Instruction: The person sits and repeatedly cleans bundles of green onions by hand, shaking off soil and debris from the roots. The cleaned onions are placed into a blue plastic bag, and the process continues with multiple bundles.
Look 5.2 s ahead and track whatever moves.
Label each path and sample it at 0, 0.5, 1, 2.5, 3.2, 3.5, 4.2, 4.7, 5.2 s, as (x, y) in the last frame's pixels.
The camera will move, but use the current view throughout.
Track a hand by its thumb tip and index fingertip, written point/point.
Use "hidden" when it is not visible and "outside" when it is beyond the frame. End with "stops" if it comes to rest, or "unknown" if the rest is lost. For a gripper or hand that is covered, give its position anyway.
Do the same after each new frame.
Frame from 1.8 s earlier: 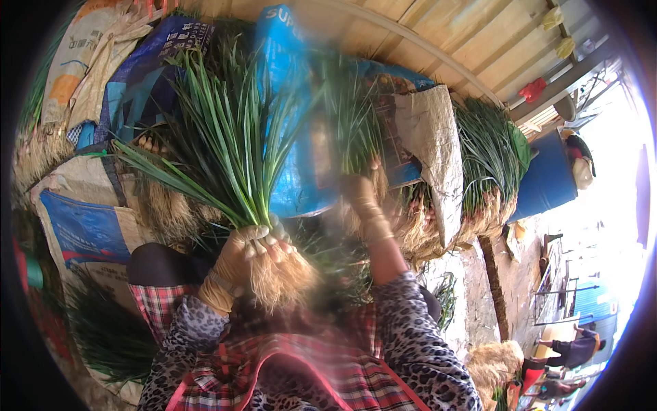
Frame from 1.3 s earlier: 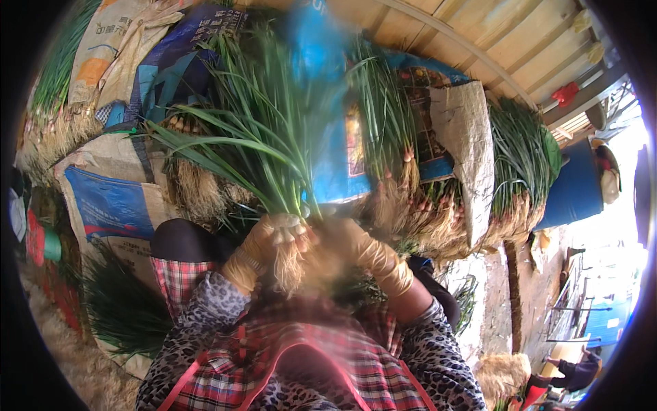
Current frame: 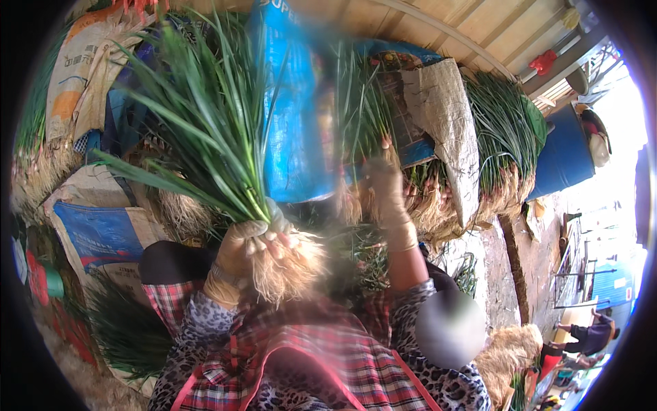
bunch of green onions: (238, 185) (256, 189) (243, 188) (258, 194) (257, 197) (259, 193) (259, 195) (262, 193) (272, 196)
left hand: (262, 226)/(267, 224) (267, 218)/(281, 211) (256, 218)/(271, 209) (260, 230)/(293, 227) (270, 232)/(290, 225) (270, 224)/(285, 228) (273, 226)/(292, 226) (271, 226)/(292, 217) (279, 243)/(305, 225)
right hand: (359, 165)/(358, 161) (361, 192)/(361, 183) (372, 196)/(367, 186) (333, 160)/(331, 154) (337, 228)/(327, 217) (308, 196)/(304, 189) (380, 195)/(378, 189) (335, 236)/(333, 224) (355, 159)/(359, 152)

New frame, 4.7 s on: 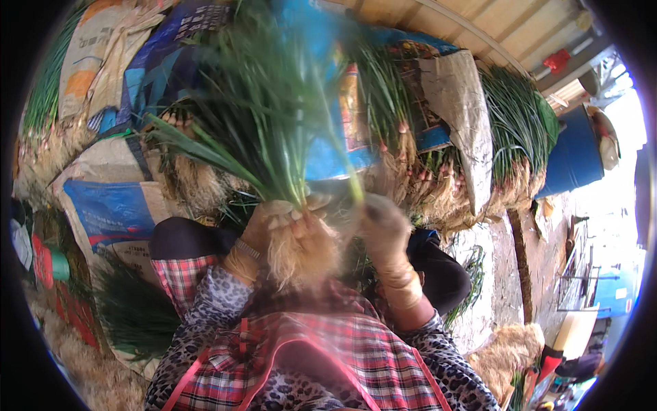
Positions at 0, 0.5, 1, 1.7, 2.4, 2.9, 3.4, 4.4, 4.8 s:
bunch of green onions: (279, 170) (290, 172) (270, 160) (275, 169) (268, 151) (269, 149) (271, 163) (267, 164) (259, 161)
left hand: (288, 202)/(309, 195) (296, 218)/(322, 202) (274, 203)/(295, 195) (280, 203)/(306, 194) (269, 208)/(281, 197) (269, 198)/(289, 185) (272, 202)/(300, 188) (269, 212)/(294, 192) (260, 193)/(285, 171)
right hand: (351, 214)/(350, 202) (370, 143)/(373, 136) (376, 155)/(376, 148) (316, 188)/(310, 164) (361, 176)/(360, 171) (391, 137)/(401, 127) (330, 221)/(329, 207) (359, 176)/(362, 176) (373, 173)/(378, 172)

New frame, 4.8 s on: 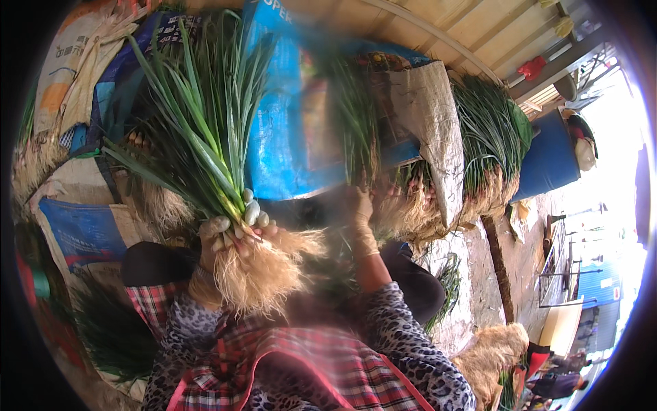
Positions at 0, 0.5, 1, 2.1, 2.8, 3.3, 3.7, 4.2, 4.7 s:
bunch of green onions: (224, 185) (219, 181) (219, 182) (228, 183) (215, 185) (217, 178) (225, 185) (222, 184) (293, 198)
single green onion: (359, 144) (352, 138) (348, 151) hidden hidden hidden hidden hidden hidden
left hand: (225, 219)/(250, 194) (220, 219)/(247, 197) (220, 219)/(250, 197) (223, 233)/(246, 214) (208, 240)/(230, 226) (215, 230)/(240, 209) (221, 226)/(242, 210) (228, 225)/(251, 209) (349, 230)/(363, 194)
right hand: (343, 188)/(348, 187) (344, 192)/(341, 191) (350, 203)/(338, 201) (326, 234)/(314, 219) (248, 181)/(243, 186) (232, 141)/(231, 135) (433, 255)/(435, 239) (251, 172)/(244, 165) (435, 207)/(413, 183)

